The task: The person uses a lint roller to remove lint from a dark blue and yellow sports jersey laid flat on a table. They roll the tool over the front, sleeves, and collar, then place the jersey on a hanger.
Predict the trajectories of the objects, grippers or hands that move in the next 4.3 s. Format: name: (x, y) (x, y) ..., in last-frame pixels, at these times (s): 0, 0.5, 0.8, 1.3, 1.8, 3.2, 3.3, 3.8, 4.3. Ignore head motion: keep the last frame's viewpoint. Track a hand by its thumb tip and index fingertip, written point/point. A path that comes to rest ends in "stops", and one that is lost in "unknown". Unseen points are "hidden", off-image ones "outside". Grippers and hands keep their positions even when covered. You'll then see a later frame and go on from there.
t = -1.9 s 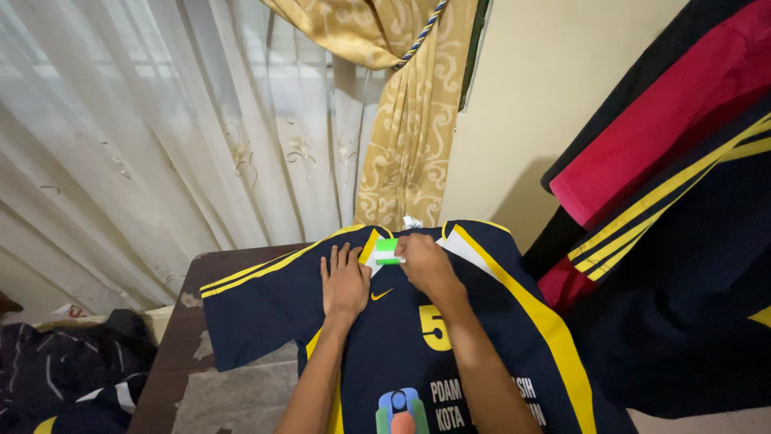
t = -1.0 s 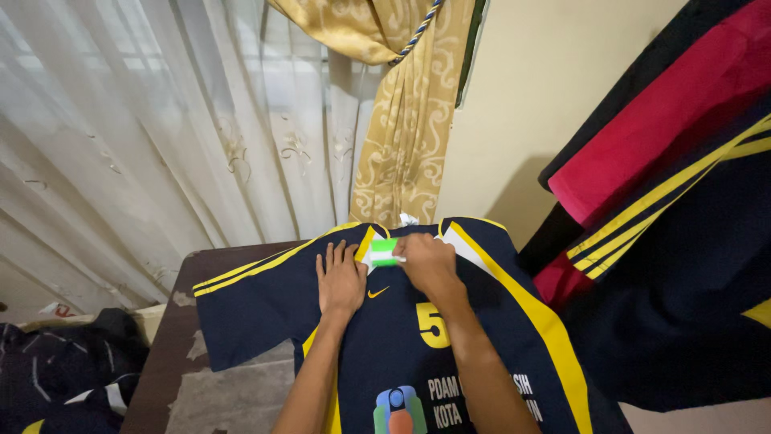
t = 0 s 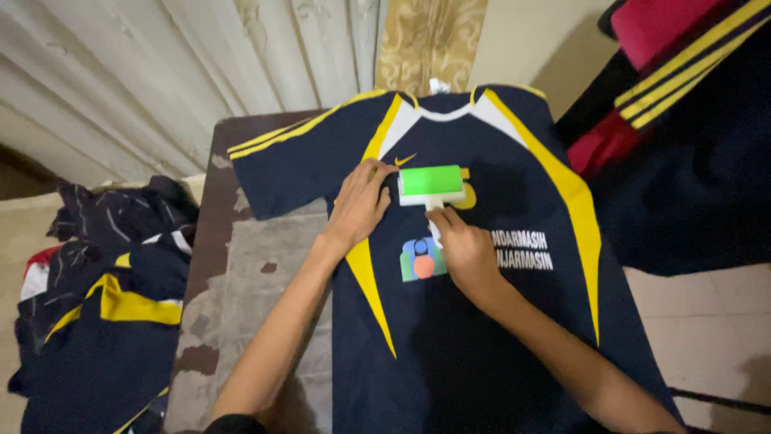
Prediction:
green and white lint roller: (431, 189) (447, 265) (448, 270) (456, 295) (462, 324) outside outside outside outside
left hand: (384, 197)/(393, 171) (388, 277)/(395, 246) (389, 302)/(389, 265) (392, 313)/(393, 277) (409, 342)/(414, 301) (355, 349)/(363, 310) (354, 349)/(362, 312) (341, 340)/(356, 313) (330, 338)/(349, 311)
right hand: (441, 239)/(430, 218) (468, 318)/(451, 289) (474, 330)/(454, 299) (487, 368)/(461, 324) (508, 395)/(470, 352) outside outside outside outside

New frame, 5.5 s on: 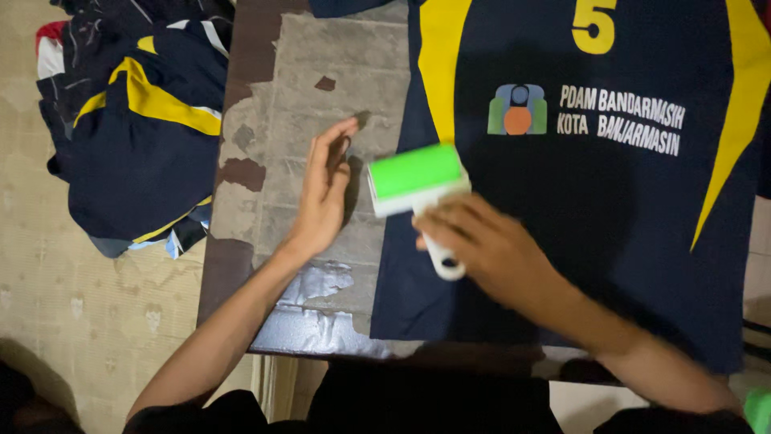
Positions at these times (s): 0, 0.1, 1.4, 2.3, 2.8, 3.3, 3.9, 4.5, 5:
green and white lint roller: (418, 181) (426, 222) (426, 281) (518, 230) (530, 261) (514, 232) (501, 180) (496, 124) (497, 109)
left hand: (344, 171)/(352, 122) (350, 170)/(368, 133) (381, 177)/(401, 150) (433, 220)/(443, 167) (464, 217)/(475, 153) (433, 212)/(433, 146) (414, 149)/(440, 94) (422, 108)/(422, 57) (421, 104)/(421, 55)
right hand: (442, 250)/(421, 224) (459, 291)/(426, 264) (450, 341)/(420, 326) (557, 330)/(517, 266) (583, 369)/(539, 294) (569, 323)/(514, 265) (520, 260)/(495, 210) (514, 204)/(487, 153) (503, 188)/(484, 145)

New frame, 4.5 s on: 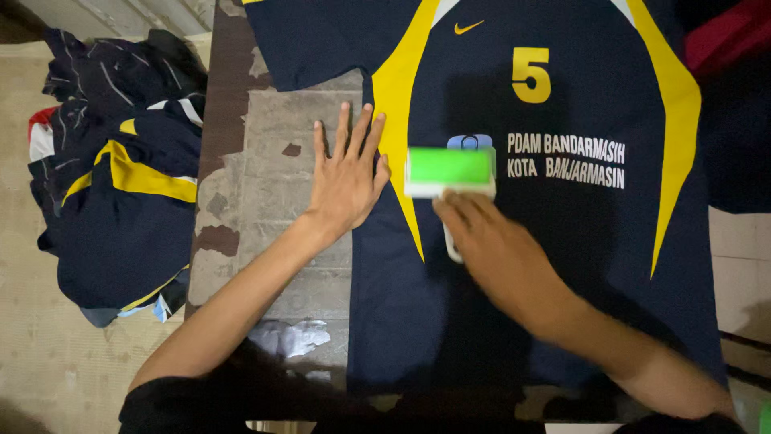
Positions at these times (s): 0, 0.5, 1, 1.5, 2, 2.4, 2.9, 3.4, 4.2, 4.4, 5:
green and white lint roller: (449, 174) (448, 160) (443, 137) (495, 299) (484, 286) (507, 290) (584, 174) (578, 199) (489, 199) (489, 164) (486, 159)
left hand: (383, 160)/(379, 115) (382, 157)/(378, 113) (382, 158)/(379, 114) (385, 153)/(382, 109) (384, 153)/(380, 108) (401, 167)/(415, 118) (421, 221)/(424, 174) (419, 238)/(419, 187) (402, 132)/(408, 92) (400, 130)/(407, 90) (420, 118)/(424, 80)
right hand: (475, 247)/(443, 202) (463, 232)/(439, 194) (461, 205)/(437, 163) (572, 376)/(501, 327) (549, 366)/(488, 315) (579, 371)/(523, 312) (597, 263)/(572, 219) (571, 273)/(576, 241) (475, 259)/(478, 237) (478, 229)/(480, 204) (483, 214)/(477, 185)

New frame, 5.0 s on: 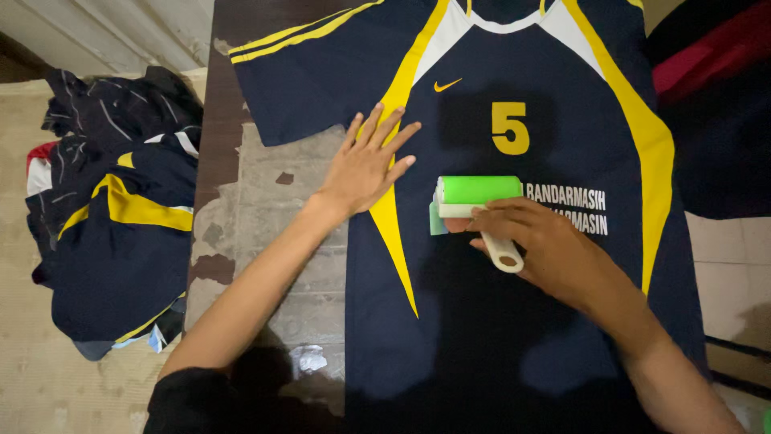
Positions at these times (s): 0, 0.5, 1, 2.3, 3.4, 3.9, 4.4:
green and white lint roller: (479, 198) (448, 194) (452, 248) (424, 163) (426, 133) (484, 147) (501, 191)
navy and yellow number 5 jersey: (512, 210) (512, 210) (512, 210) (512, 210) (512, 210) (512, 210) (499, 217)
left hand: (414, 159)/(416, 123) (382, 145)/(389, 112) (379, 153)/(390, 121) (374, 154)/(389, 119) (374, 157)/(380, 108) (405, 204)/(425, 164) (411, 241)/(415, 197)
right hand: (480, 250)/(473, 222) (485, 251)/(443, 224) (489, 302)/(447, 284) (442, 223)/(415, 198) (429, 193)/(410, 175) (496, 216)/(476, 200) (503, 244)/(510, 225)

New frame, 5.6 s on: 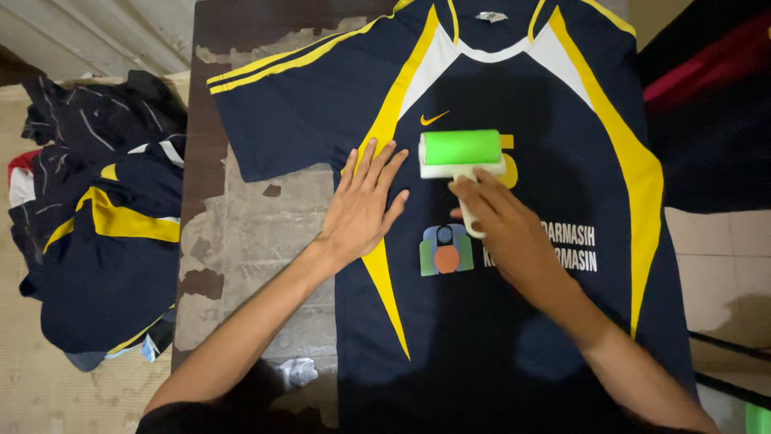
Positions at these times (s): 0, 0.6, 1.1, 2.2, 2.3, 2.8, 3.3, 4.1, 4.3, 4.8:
green and white lint roller: (461, 156) (471, 243) (466, 222) (462, 190) (462, 205) (468, 200) (429, 194) (449, 57) (439, 108) (461, 41)
left hand: (406, 195)/(402, 150) (405, 192)/(403, 152) (403, 192)/(399, 152) (396, 209)/(392, 167) (395, 215)/(391, 173) (377, 170)/(385, 131) (375, 168)/(378, 131) (378, 137)/(378, 97) (375, 135)/(376, 95) (376, 136)/(383, 103)
right hand: (485, 228)/(455, 191) (503, 306)/(467, 269) (493, 279)/(462, 246) (453, 255)/(450, 229) (452, 268)/(450, 243) (490, 258)/(459, 223) (447, 271)/(418, 226) (444, 115)/(431, 85) (443, 165)/(422, 138) (458, 90)/(442, 64)

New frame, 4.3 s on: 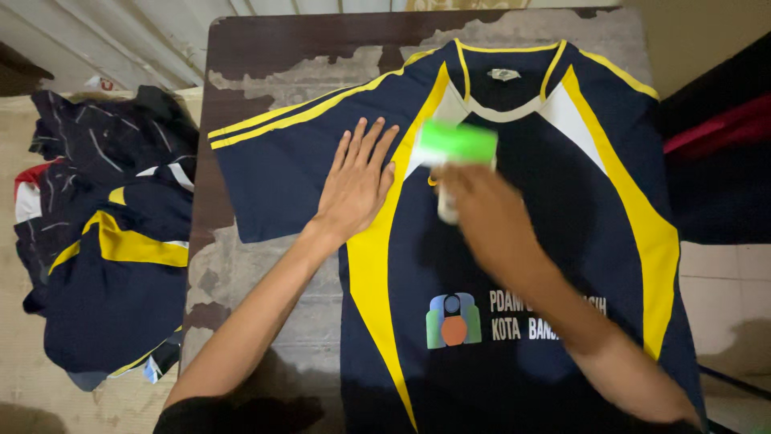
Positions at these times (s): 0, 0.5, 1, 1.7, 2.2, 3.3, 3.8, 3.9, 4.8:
green and white lint roller: (457, 146) (481, 80) (467, 237) (477, 206) (479, 62) (487, 114) (481, 204) (475, 171) (499, 156)
left hand: (391, 166)/(393, 127) (391, 168)/(400, 135) (390, 168)/(396, 135) (412, 158)/(417, 130) (415, 126)/(408, 87) (417, 120)/(410, 83) (411, 118)/(406, 84) (410, 117)/(405, 84) (437, 182)/(436, 144)
right hand: (459, 202)/(439, 176) (475, 127)/(461, 101) (480, 283)/(458, 253) (512, 270)/(469, 233) (502, 117)/(471, 83) (511, 179)/(476, 147) (503, 270)/(471, 236) (495, 241)/(465, 202) (523, 215)/(495, 179)

